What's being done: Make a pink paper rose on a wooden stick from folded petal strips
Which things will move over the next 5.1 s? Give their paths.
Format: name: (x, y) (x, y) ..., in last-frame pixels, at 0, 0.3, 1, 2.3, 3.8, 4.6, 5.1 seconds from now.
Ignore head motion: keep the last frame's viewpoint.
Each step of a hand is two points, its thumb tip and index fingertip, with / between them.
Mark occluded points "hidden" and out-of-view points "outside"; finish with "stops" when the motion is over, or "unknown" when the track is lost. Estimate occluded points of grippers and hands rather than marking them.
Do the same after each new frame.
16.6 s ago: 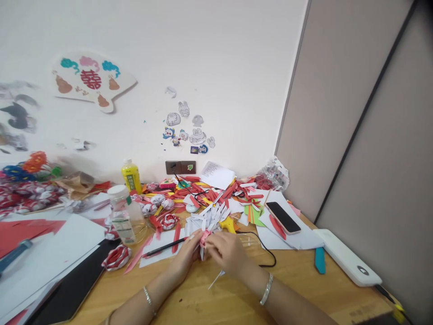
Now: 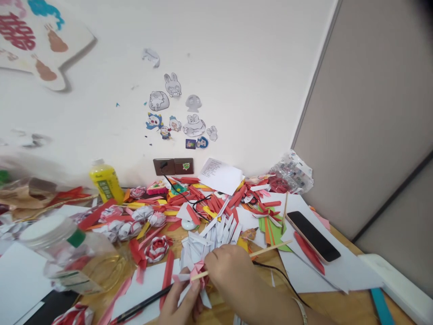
thin wooden stick: (240, 260) (239, 259) (244, 256) (240, 258) (232, 258) stops
right hand: (211, 265)/(212, 270) (208, 268)/(211, 270) (207, 262)/(214, 268) (204, 275)/(211, 276) (206, 273)/(210, 273) (204, 275)/(206, 275) (204, 279)/(206, 278)

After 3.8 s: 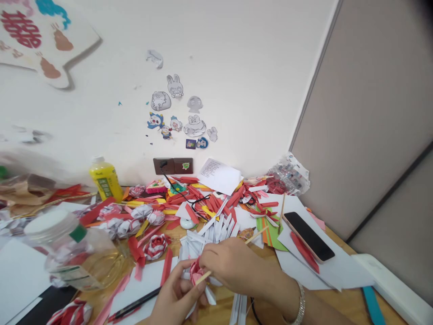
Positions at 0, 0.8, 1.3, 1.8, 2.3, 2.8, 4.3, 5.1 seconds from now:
thin wooden stick: (230, 255) (227, 258) (228, 256) (235, 256) (238, 262) (238, 258) (244, 259) (243, 259)
right hand: (205, 269)/(208, 269) (202, 271)/(204, 272) (202, 275)/(204, 275) (202, 262)/(201, 268) (203, 271)/(200, 273) (205, 274)/(204, 276) (208, 272)/(208, 271) (207, 276)/(207, 273)

